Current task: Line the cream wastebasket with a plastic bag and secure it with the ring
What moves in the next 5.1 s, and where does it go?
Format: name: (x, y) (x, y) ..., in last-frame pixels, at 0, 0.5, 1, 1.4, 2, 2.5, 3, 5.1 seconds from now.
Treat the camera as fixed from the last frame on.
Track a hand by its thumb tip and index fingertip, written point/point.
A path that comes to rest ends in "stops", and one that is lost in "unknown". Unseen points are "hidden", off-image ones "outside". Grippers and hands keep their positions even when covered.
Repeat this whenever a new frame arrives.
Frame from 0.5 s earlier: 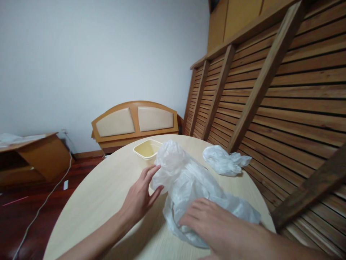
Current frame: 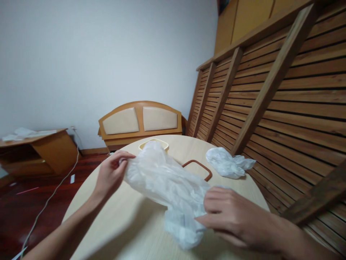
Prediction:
empty white plastic bag: (169, 189) (151, 195) (151, 191) (149, 186) (143, 192) (149, 201) (157, 213) (107, 186)
left hand: (129, 160)/(135, 159) (104, 172)/(106, 167) (143, 203)/(147, 196) (131, 185)/(135, 181) (135, 174)/(126, 187) (129, 167)/(126, 167) (154, 245)/(157, 192) (121, 187)/(121, 171)
right hand: (209, 224)/(198, 229) (200, 204)/(190, 207) (173, 225)/(166, 208) (187, 192)/(177, 194) (176, 223)/(164, 223) (199, 164)/(201, 169) (191, 198)/(190, 188) (235, 164)/(236, 165)

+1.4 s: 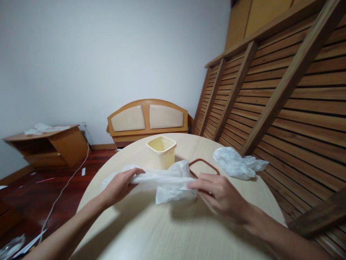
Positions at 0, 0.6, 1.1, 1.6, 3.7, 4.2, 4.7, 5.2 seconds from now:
empty white plastic bag: (159, 181) (155, 185) (161, 194) (166, 207) (118, 179) (115, 178) stops
white plastic bag with paper scraps: (237, 163) (237, 163) (237, 163) (237, 163) (236, 164) (231, 170) (183, 180) (179, 183)
left hand: (140, 180)/(143, 176) (145, 169)/(136, 181) (139, 162)/(136, 162) (162, 238)/(165, 188) (130, 181)/(130, 166) (166, 175)/(165, 157) (196, 156)/(189, 148) (186, 152)/(182, 150)
right hand: (197, 189)/(186, 190) (186, 218)/(175, 217) (210, 161)/(212, 168) (199, 196)/(198, 186) (246, 165)/(247, 166) (222, 154)/(219, 138) (196, 158)/(189, 145) (183, 149)/(179, 140)

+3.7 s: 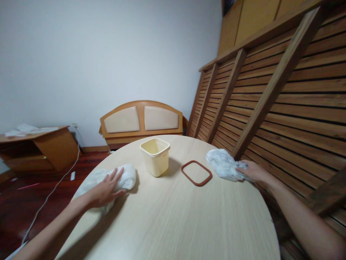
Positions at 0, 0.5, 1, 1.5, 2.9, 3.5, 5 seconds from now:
white plastic bag with paper scraps: (227, 165) (219, 172) (172, 185) (170, 190) (161, 180) (166, 163) (156, 156)
left hand: (122, 186)/(122, 169) (158, 178)/(157, 161) (186, 159)/(180, 151) (178, 155)/(174, 152) (174, 150)/(170, 144) (159, 139)/(162, 139) (121, 124)/(121, 124)
right hand: (236, 166)/(237, 167) (213, 156)/(210, 140) (186, 161)/(180, 148) (174, 152)/(170, 143) (174, 134)/(175, 118) (183, 126)/(179, 127) (186, 137)/(187, 142)

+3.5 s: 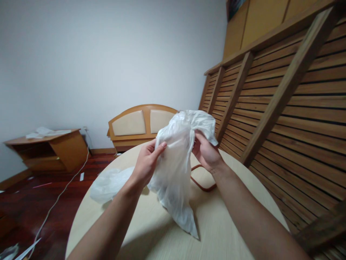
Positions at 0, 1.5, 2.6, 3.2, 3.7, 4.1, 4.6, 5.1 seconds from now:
white plastic bag with paper scraps: (176, 166) (165, 159) (173, 181) (173, 166) (159, 119) (159, 143) (170, 151) (169, 146)
left hand: (168, 142)/(170, 142) (133, 128)/(132, 128) (172, 205)/(175, 198) unknown
right hand: (191, 129)/(187, 131) (194, 141)/(194, 146) (199, 219)/(188, 199) (182, 192)/(178, 168) (161, 135)/(164, 121) (164, 151)/(163, 141) (172, 150)/(172, 146) (197, 134)/(194, 128)

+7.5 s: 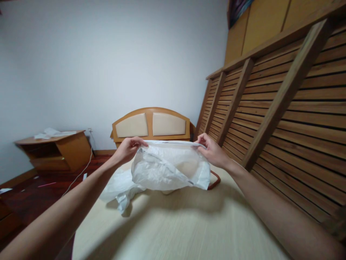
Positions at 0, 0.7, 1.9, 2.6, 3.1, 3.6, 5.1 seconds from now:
cream wastebasket: (169, 171) (169, 171) (169, 171) (169, 171) (169, 171) (169, 171) (176, 177)
white plastic bag with paper scraps: (170, 166) (164, 165) (165, 181) (165, 175) (168, 178) (169, 175) (179, 191)
left hand: (141, 147)/(144, 148) (149, 162)/(154, 158) (158, 151)/(156, 154) (162, 140)/(164, 145) (156, 151)/(153, 153) (160, 146)/(156, 148) (165, 173)/(158, 158)
right hand: (195, 147)/(198, 144) (182, 153)/(182, 159) (179, 158)/(179, 160) (183, 154)/(182, 150) (191, 169)/(188, 170) (175, 150)/(173, 154) (182, 152)/(177, 154)

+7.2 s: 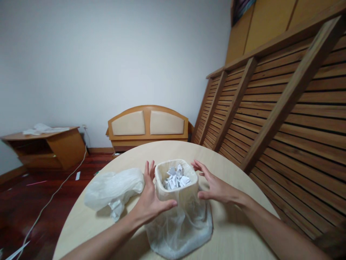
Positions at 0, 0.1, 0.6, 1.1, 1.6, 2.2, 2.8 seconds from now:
cream wastebasket: (177, 192) (177, 192) (177, 192) (182, 200) (181, 198) (182, 200) (175, 190)
white plastic bag with paper scraps: (178, 207) (177, 207) (177, 206) (179, 213) (180, 213) (180, 214) (177, 207)
left hand: (177, 201)/(147, 161) (177, 194)/(147, 156) (182, 202)/(154, 165) (183, 217)/(156, 174) (183, 216)/(154, 174) (182, 217)/(158, 177) (180, 197)/(152, 163)
right hand: (197, 199)/(192, 160) (197, 191)/(191, 152) (200, 187)/(183, 160) (182, 180)/(179, 175) (180, 188)/(174, 177) (186, 192)/(183, 188) (202, 176)/(202, 170)

